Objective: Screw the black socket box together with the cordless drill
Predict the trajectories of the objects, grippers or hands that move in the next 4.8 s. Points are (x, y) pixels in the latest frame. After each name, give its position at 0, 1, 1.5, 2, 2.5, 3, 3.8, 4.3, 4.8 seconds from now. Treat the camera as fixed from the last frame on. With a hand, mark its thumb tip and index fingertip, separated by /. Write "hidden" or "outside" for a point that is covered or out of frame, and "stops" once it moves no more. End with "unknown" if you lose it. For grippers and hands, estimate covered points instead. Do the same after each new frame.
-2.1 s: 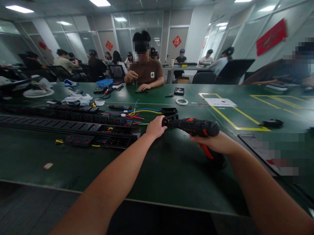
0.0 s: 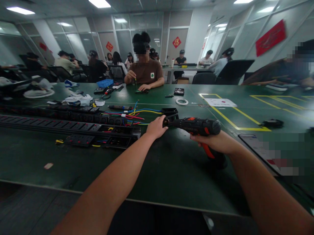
left hand: (167, 127)/(166, 116) (164, 122)/(166, 117) (163, 122)/(165, 118) stops

